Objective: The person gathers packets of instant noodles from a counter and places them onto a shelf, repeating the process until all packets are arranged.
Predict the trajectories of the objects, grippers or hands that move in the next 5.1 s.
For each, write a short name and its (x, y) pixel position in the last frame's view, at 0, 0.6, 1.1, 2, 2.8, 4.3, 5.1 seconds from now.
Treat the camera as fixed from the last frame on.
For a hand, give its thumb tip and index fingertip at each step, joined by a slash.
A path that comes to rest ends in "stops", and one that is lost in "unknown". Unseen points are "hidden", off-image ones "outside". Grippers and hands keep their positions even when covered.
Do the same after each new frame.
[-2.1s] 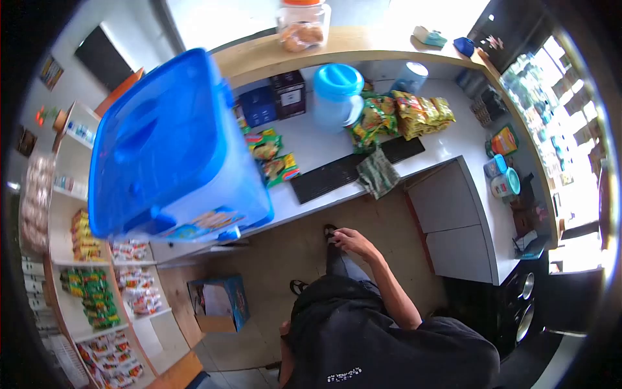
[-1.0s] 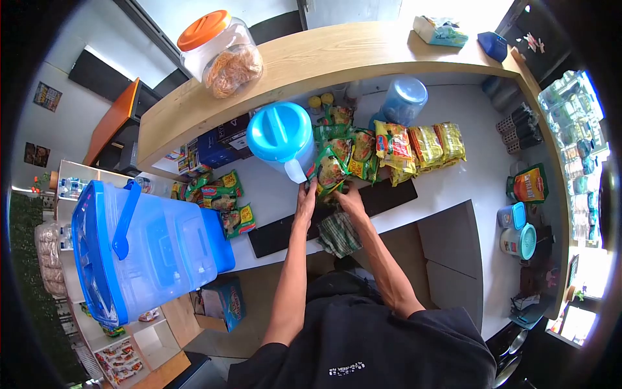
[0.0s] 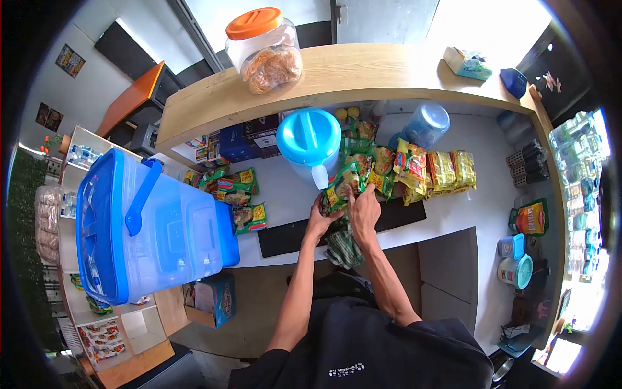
green noodle packets: (339, 193) (333, 201) (331, 209) (297, 242) (299, 253) (183, 325) (165, 324)
green noodle packets: (356, 164) (353, 170) (364, 184) (346, 240) (330, 227) (139, 323) (73, 313)
left hand: (345, 212)/(325, 192) (341, 207)/(326, 192) (328, 208)/(317, 197) (279, 255)/(279, 239) (273, 260)/(293, 246) (171, 344)/(167, 331) (152, 338)/(151, 326)
right hand: (349, 187)/(367, 190) (345, 174)/(373, 170) (369, 183)/(371, 178) (350, 238)/(352, 230) (340, 217)/(336, 214) (159, 321)/(154, 300) (92, 306)/(83, 289)

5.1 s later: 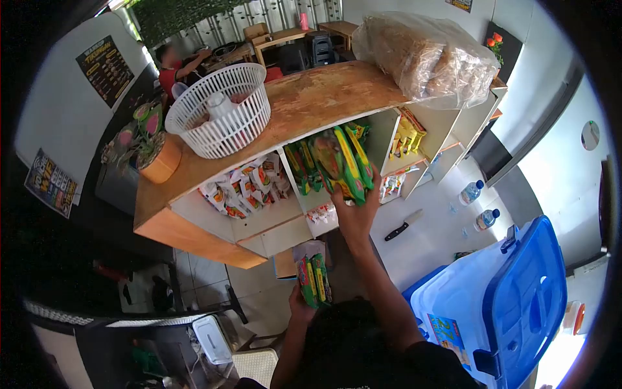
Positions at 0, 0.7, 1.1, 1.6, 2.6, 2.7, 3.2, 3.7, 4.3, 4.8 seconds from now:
green noodle packets: (314, 280) (297, 264) (305, 263) (321, 242) (314, 155) (309, 154) (300, 150) hidden hidden hidden
green noodle packets: (342, 162) (332, 148) (333, 146) (355, 136) stops
left hand: (295, 281)/(313, 272) (280, 264)/(295, 255) (287, 264)/(303, 255) (304, 251)/(305, 236) (331, 206)/(308, 187) (332, 210)/(304, 190) (335, 198)/(310, 174) (333, 190)/(306, 169) (329, 191)/(307, 173) (329, 197)/(306, 177)
right hand: (337, 186)/(369, 164) (312, 152)/(348, 135) (312, 152)/(338, 128) (322, 266)/(338, 246) (302, 168)/(324, 138) (296, 164)/(321, 136) (301, 161)/(305, 134) (297, 153)/(303, 130) (292, 151)/(301, 127) (292, 147)/(301, 131)

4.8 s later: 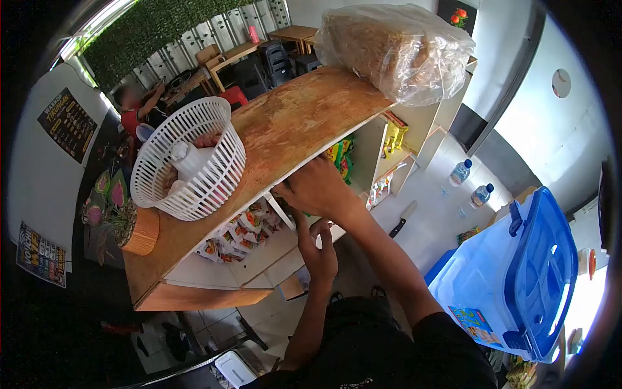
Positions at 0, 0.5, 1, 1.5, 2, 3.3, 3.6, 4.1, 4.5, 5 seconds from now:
yellow noodle packets: hidden hidden hidden (527, 382) (527, 382) (527, 382) (529, 382) outside outside outside
left hand: (326, 224)/(297, 206) (340, 251)/(340, 238) (332, 295)/(334, 294) (414, 330)/(412, 325) (442, 386)/(437, 382) (537, 388)/(537, 382) (537, 386)/(535, 378) (531, 388)/(528, 383) outside/(522, 388) outside
right hand: (276, 183)/(281, 161) (285, 187)/(281, 167) (382, 303)/(380, 300) (425, 368)/(420, 364) outside (532, 386)/(528, 388) (536, 381)/(530, 378) outside/(524, 388) outside outside

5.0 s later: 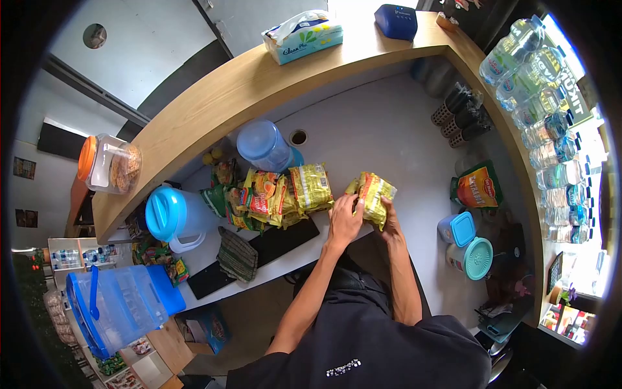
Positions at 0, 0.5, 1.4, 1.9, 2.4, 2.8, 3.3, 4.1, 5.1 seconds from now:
yellow noodle packets: (374, 198) (377, 216) (241, 329) (221, 372) (178, 366) (151, 359) (94, 334) hidden (83, 320)
yellow and red noodle packets: hidden (358, 205) (213, 328) (202, 379) (164, 371) (139, 358) (131, 350) (133, 345) (116, 336)
left hand: (362, 203)/(353, 193) (350, 205)/(347, 193) (224, 335)/(228, 313) (216, 385)/(213, 369) (182, 375)/(179, 365) (159, 364)/(154, 353) (130, 356)/(131, 348) (131, 351)/(133, 344) (119, 344)/(121, 335)
right hand: (384, 196)/(372, 192) (387, 213)/(372, 210) (227, 353)/(216, 327) (216, 386)/(212, 373) (170, 382)/(158, 369) (142, 373)/(130, 361) (95, 342)/(88, 331) (85, 320)/(77, 317) (115, 342)/(115, 330)

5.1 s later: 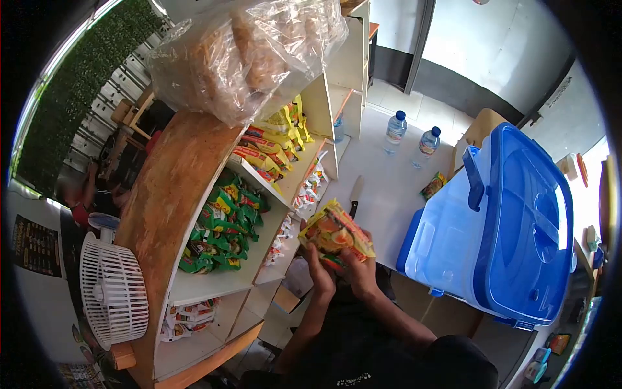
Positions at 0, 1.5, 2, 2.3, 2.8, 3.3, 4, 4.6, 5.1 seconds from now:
yellow and red noodle packets: (336, 236) (264, 136) (262, 143) stops
left hand: (305, 245)/(313, 230) (269, 129)/(236, 127) (299, 150)/(250, 150) (350, 224)/(330, 201) (396, 285)/(397, 281) (440, 330)/(449, 331) (516, 308)/(518, 308) (559, 293)/(559, 282) (556, 292)/(556, 278)
right hand: (343, 250)/(354, 228) (272, 142)/(284, 107) (295, 175)/(311, 147) (325, 224)/(328, 213) (391, 296)/(392, 292) (462, 355)/(459, 350) (513, 350)/(509, 347) (557, 302)/(549, 300) (558, 296)/(550, 291)

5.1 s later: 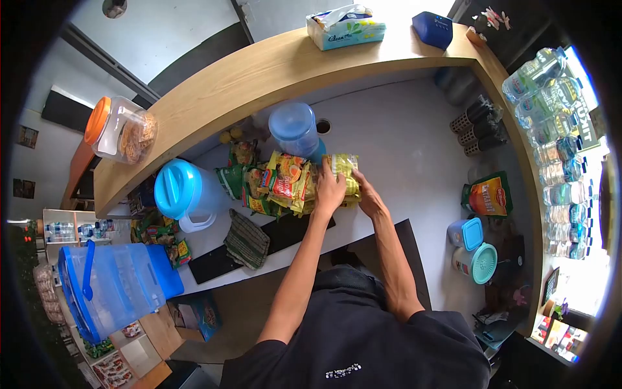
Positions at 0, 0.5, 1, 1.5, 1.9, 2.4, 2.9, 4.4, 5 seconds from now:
yellow noodle packets: (342, 177) (367, 189) (323, 219) (206, 333) (179, 359) (136, 348) (113, 331) (72, 314) hidden
yellow noodle packets: hidden hidden (287, 229) (201, 350) (185, 375) (152, 363) (131, 348) (122, 332) (125, 337)
left hand: (342, 172)/(322, 155) (358, 183)/(356, 176) (267, 235)/(286, 211) (196, 353)/(192, 335) (191, 381)/(184, 367) (156, 374)/(147, 363) (132, 359)/(127, 348) (120, 340)/(120, 330) (125, 345)/(123, 336)
right hand: (357, 171)/(344, 172) (382, 194)/(384, 183) (339, 267)/(339, 205) (222, 354)/(197, 328) (192, 376)/(166, 351) (144, 361)/(129, 335) (117, 342)/(110, 324) (73, 320)/(68, 308) (73, 318)/(74, 315)

